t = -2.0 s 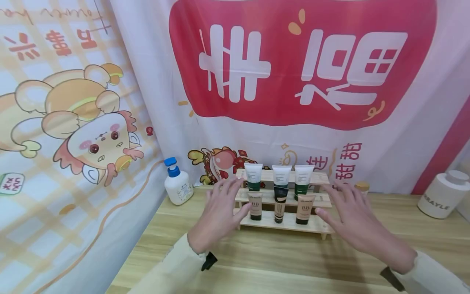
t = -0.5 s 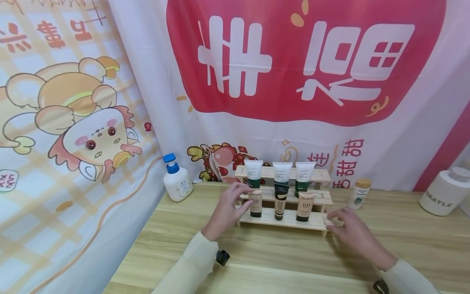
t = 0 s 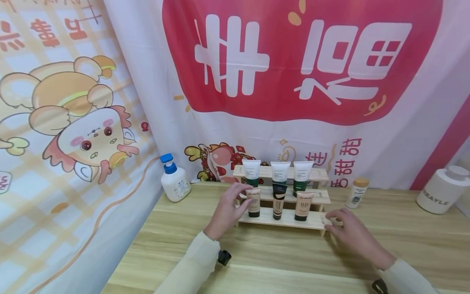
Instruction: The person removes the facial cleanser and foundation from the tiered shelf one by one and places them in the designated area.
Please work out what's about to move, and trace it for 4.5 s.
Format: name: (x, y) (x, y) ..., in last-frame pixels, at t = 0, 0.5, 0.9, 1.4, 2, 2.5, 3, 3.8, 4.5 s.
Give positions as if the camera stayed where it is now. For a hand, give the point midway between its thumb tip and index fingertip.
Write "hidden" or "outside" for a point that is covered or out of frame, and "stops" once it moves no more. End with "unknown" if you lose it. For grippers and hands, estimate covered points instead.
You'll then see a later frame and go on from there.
beige BB cream tube: (254, 203) (250, 201) (228, 194) (217, 203) (221, 208) stops
left hand: (249, 193) (246, 192) (223, 181) (214, 187) (219, 193) (219, 195) (219, 192) (251, 184) (273, 190)

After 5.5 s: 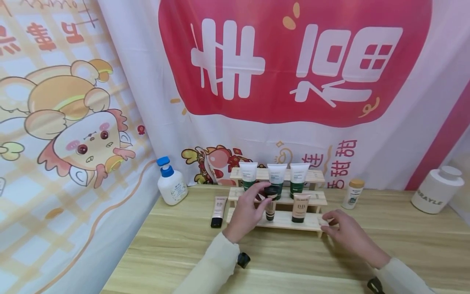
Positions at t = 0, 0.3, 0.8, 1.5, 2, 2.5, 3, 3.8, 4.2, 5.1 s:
black and tan foundation tube: (271, 203) (257, 202) (213, 201) (205, 209) stops
left hand: (267, 191) (253, 190) (210, 185) (204, 190) (205, 195) (204, 195) (211, 182) (272, 193) (291, 197) (289, 199)

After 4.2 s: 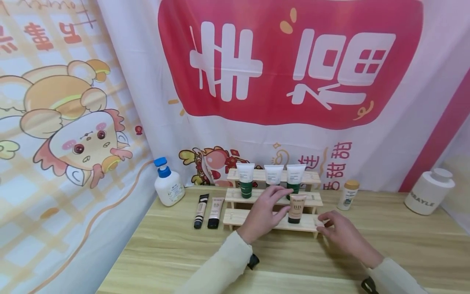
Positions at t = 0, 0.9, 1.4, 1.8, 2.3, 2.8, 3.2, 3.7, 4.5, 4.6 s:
beige BB cream tube: (296, 209) (291, 210) (250, 202) (204, 196) (185, 212) (187, 211) stops
left hand: (287, 198) (285, 200) (245, 193) (199, 184) (183, 195) (186, 198) (190, 200) (189, 204) (235, 170) (237, 171)

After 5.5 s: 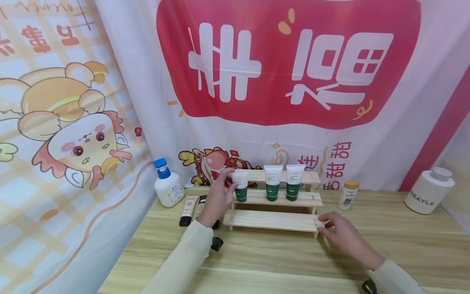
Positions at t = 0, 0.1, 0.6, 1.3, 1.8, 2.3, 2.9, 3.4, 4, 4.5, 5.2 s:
white and green cleanser tube: (240, 185) (236, 188) (221, 204) (203, 255) (206, 257) (205, 257) (204, 264) stops
white and green cleanser tube: (272, 183) (272, 183) (272, 183) (272, 183) (272, 183) (272, 183) (272, 183) (272, 183) (272, 183) (272, 184) (238, 191)
left hand: (233, 177) (229, 179) (214, 191) (204, 233) (207, 241) (207, 242) (211, 229) (242, 182) (265, 173) (265, 174) (234, 178)

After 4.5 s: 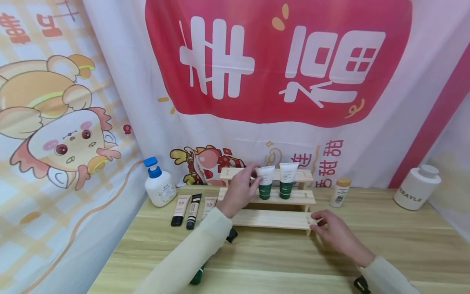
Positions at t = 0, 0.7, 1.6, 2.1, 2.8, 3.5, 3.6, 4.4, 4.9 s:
white and green cleanser tube: (265, 182) (232, 190) (172, 253) (175, 259) (175, 258) (168, 282) stops
left hand: (259, 172) (227, 177) (175, 227) (176, 236) (178, 236) (241, 179) (253, 175) (283, 171) (282, 172)

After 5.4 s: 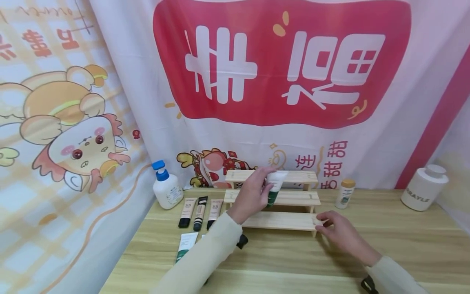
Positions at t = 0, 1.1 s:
white and green cleanser tube: (274, 188) (193, 218)
left hand: (271, 177) (192, 202)

